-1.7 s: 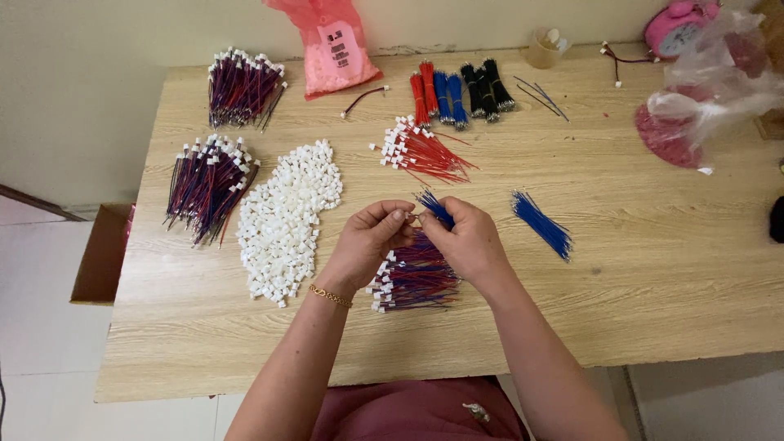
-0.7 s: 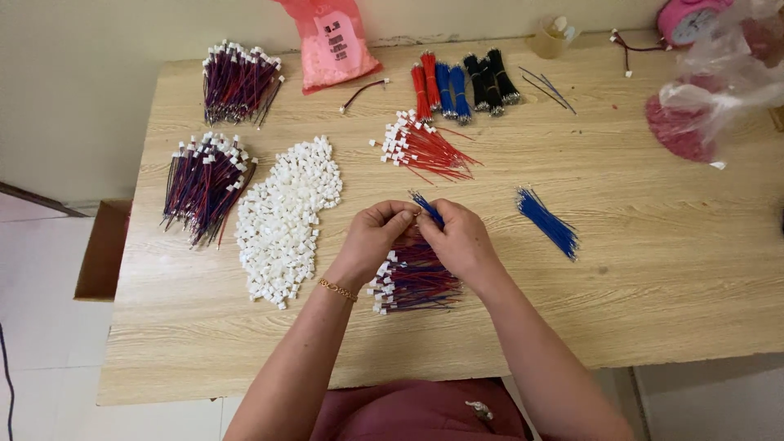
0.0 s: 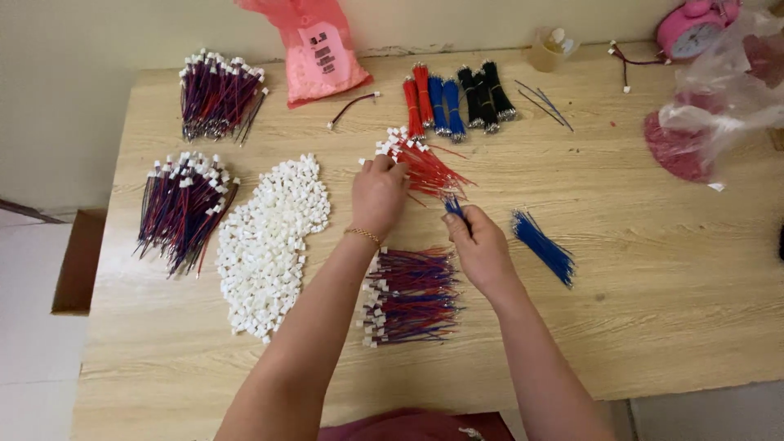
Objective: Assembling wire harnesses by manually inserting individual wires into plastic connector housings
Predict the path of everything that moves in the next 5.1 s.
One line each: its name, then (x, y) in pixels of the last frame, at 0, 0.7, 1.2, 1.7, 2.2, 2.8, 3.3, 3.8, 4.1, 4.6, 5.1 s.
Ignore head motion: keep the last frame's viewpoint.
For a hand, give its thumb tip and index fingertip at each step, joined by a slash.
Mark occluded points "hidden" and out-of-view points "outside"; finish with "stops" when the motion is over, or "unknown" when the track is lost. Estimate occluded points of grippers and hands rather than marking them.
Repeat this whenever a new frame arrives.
small bunch of blue wires: (457, 212) (446, 219) (432, 243) (432, 256) (425, 264) (425, 258) (409, 263) (466, 212) (442, 224) (443, 219) (429, 240)
red wire with white connector: (419, 179) (414, 193) (407, 237) (403, 252) (399, 260) (401, 260) (396, 262) hidden hidden hidden hidden
red wire with white connector: hidden hidden hidden hidden hidden hidden hidden hidden (412, 191) (419, 195) (411, 239)
left hand: (405, 181)/(405, 173) (399, 194)/(403, 188) (405, 241)/(407, 234) (397, 250)/(400, 244) (384, 246)/(396, 240) (388, 248)/(398, 243) (390, 255)/(397, 253) (373, 226)/(376, 218) (399, 196)/(397, 188) (410, 183)/(410, 176) (400, 231)/(406, 230)
right hand: (450, 217)/(449, 224) (431, 219)/(432, 226) (420, 246)/(421, 248) (412, 261)/(415, 259) (408, 274)/(412, 270) (408, 267)/(418, 269) (398, 271)/(406, 271) (464, 220)/(455, 225) (436, 233)/(436, 236) (439, 228)/(437, 227) (427, 251)/(423, 243)

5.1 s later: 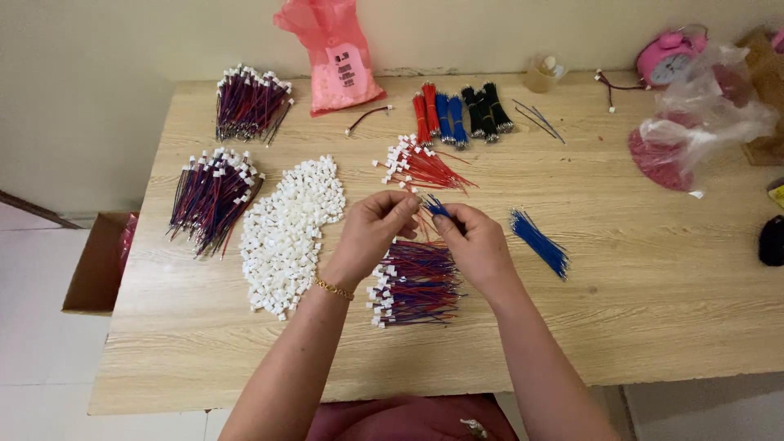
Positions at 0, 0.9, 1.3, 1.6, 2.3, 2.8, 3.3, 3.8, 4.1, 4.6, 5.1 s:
small bunch of blue wires: (439, 209) (439, 222) (435, 217) (434, 222) (433, 223) (489, 181) (459, 203) (441, 210) (436, 223) (446, 224) (443, 225)
red wire with white connector: (423, 208) (414, 220) (417, 223) (414, 226) (416, 229) hidden hidden hidden hidden hidden hidden
red wire with white connector: hidden hidden hidden hidden (414, 209) (414, 209) (418, 210) (419, 207) (422, 226) (422, 233) (422, 233)
left hand: (414, 199)/(418, 202) (402, 221)/(405, 203) (406, 223)/(404, 204) (401, 224)/(401, 206) (407, 226)/(405, 212) (393, 229)/(395, 222) (400, 205)/(399, 200) (404, 212)/(406, 203) (413, 223)/(415, 215) (405, 227)/(412, 214) (408, 227)/(414, 216)
right hand: (437, 218)/(433, 213) (428, 222)/(426, 217) (427, 222)/(433, 219) (420, 228)/(429, 230) (419, 228)/(429, 228) (482, 191)/(473, 200) (457, 208)/(453, 208) (436, 216)/(435, 217) (428, 232)/(428, 229) stops

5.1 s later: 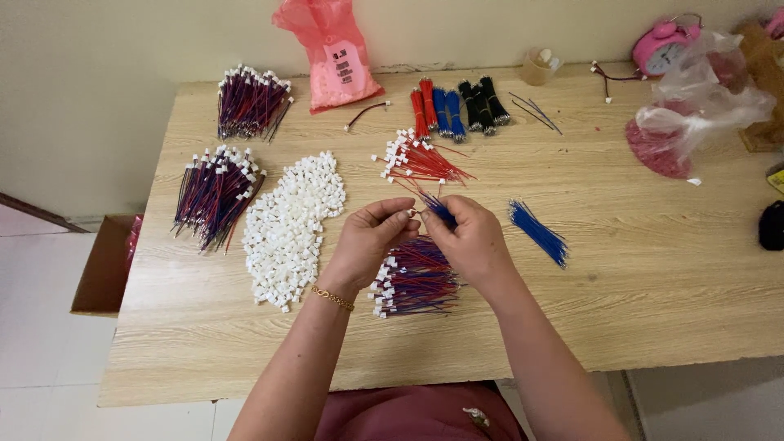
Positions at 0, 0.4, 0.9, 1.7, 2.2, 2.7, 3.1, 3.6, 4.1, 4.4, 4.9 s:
small bunch of blue wires: (440, 211) (436, 212) (434, 214) (437, 213) (433, 215) (476, 184) (441, 204) (449, 192) (438, 195) (424, 192) (426, 198)
red wire with white connector: (440, 190) (440, 190) (440, 190) (440, 190) (440, 190) (440, 190) (442, 185) (427, 181) (414, 183) (388, 186) (388, 222)
left hand: (406, 215)/(412, 205) (403, 208)/(413, 203) (403, 211)/(414, 207) (405, 211)/(416, 208) (410, 212)/(417, 210) (398, 223)/(400, 221) (394, 229)/(395, 222) (396, 224)/(399, 216) (381, 218)/(382, 207) (384, 185)/(364, 165) (380, 203)/(381, 196)
right hand: (426, 215)/(429, 215) (421, 214)/(428, 214) (421, 217)/(432, 217) (424, 216)/(434, 219) (422, 218)/(429, 220) (466, 194)/(463, 203) (433, 216)/(446, 224) (432, 204)/(448, 206) (435, 204)/(445, 203) (419, 201)/(429, 198) (421, 204)/(420, 207)

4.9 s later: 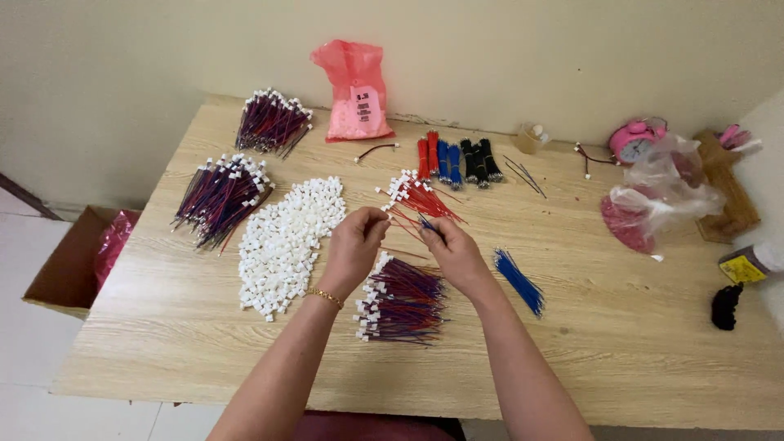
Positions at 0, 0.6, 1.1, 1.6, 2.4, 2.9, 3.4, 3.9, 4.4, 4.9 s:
small bunch of blue wires: (429, 225) (414, 251) (418, 254) (419, 252) (405, 257) (410, 251) (419, 239) (415, 248) stops
red wire with white connector: (407, 227) (397, 264) (387, 262) (404, 244) (399, 245) hidden hidden hidden hidden hidden
red wire with white connector: hidden hidden hidden hidden (391, 237) (391, 237) (394, 239) (404, 241) stops
left hand: (386, 223)/(387, 217) (401, 254)/(403, 248) (387, 253)/(392, 250) (386, 251)/(393, 244) (384, 259)/(388, 251) (360, 238)/(360, 224) (375, 243)/(377, 237) (396, 251)/(397, 244) (395, 253)/(399, 248) (389, 248)/(397, 241)
right hand: (423, 230)/(421, 233) (404, 257)/(407, 254) (399, 258)/(401, 253) (405, 255)/(411, 255) (392, 256)/(396, 256) (407, 256)/(408, 258) (417, 244)/(412, 250) (411, 249)/(405, 252) (412, 248)/(411, 249) (407, 249)/(409, 247)

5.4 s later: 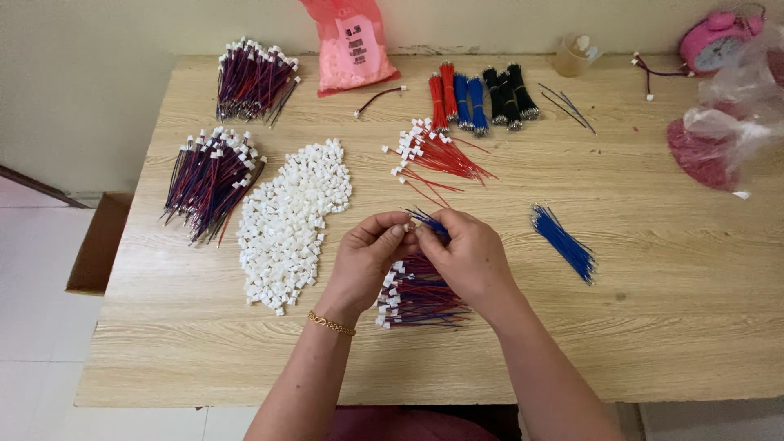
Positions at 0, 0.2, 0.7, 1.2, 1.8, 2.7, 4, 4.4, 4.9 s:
small bunch of blue wires: (432, 225) (433, 223) (437, 214) (451, 194) (446, 199) (447, 213) (444, 211) (435, 216) (472, 183)
red wire with white connector: (424, 195) (424, 195) (424, 195) (423, 192) (426, 197) (422, 216) (423, 214) (420, 217) hidden
left hand: (400, 227)/(407, 218) (404, 229)/(411, 220) (410, 229)/(418, 221) (403, 186)/(405, 180) (415, 199)/(420, 192) (410, 211)/(423, 208) (411, 209)/(421, 206) (414, 219)/(421, 216) (401, 177)/(394, 165)
right hand: (417, 229)/(424, 228) (421, 226)/(426, 225) (431, 222)/(431, 230) (452, 198)/(446, 209) (442, 202)/(440, 202) (427, 218)/(432, 213) (428, 216)/(427, 217) (424, 222)/(427, 223) (470, 188)/(463, 194)

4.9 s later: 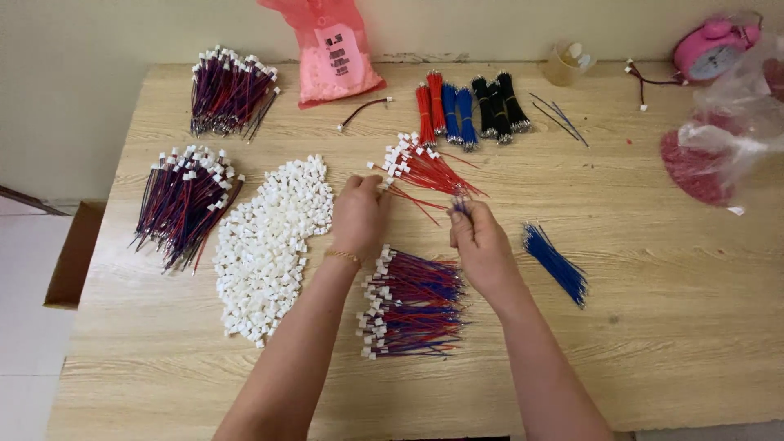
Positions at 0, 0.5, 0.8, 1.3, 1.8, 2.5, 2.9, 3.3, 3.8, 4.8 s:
small bunch of blue wires: (461, 206) (437, 219) (433, 232) (441, 254) (442, 259) (438, 259) (435, 259) (435, 256) (442, 232) (426, 239)
red wire with white connector: (415, 205) (407, 199) (406, 221) (416, 255) (415, 262) (413, 260) (413, 262) (414, 262) hidden hidden
red wire with white connector: (420, 201) (420, 201) (420, 201) (420, 201) (420, 201) (420, 201) (420, 201) (420, 201) (420, 201) (410, 239)
left hand: (387, 193)/(380, 181) (380, 201)/(377, 196) (386, 222)/(387, 214) (405, 251)/(409, 245) (400, 256)/(406, 249) (399, 255)/(399, 237) (399, 256)/(395, 238) (404, 258)/(399, 244) (406, 248)/(407, 234) (395, 235)/(398, 224)
right hand: (458, 212)/(451, 217) (430, 223)/(430, 219) (421, 235)/(422, 235) (422, 257)/(422, 252) (423, 266)/(420, 262) (426, 260)/(431, 254) (422, 262)/(428, 260) (423, 261)/(430, 261) (437, 240)/(431, 247) (426, 246)/(422, 242)

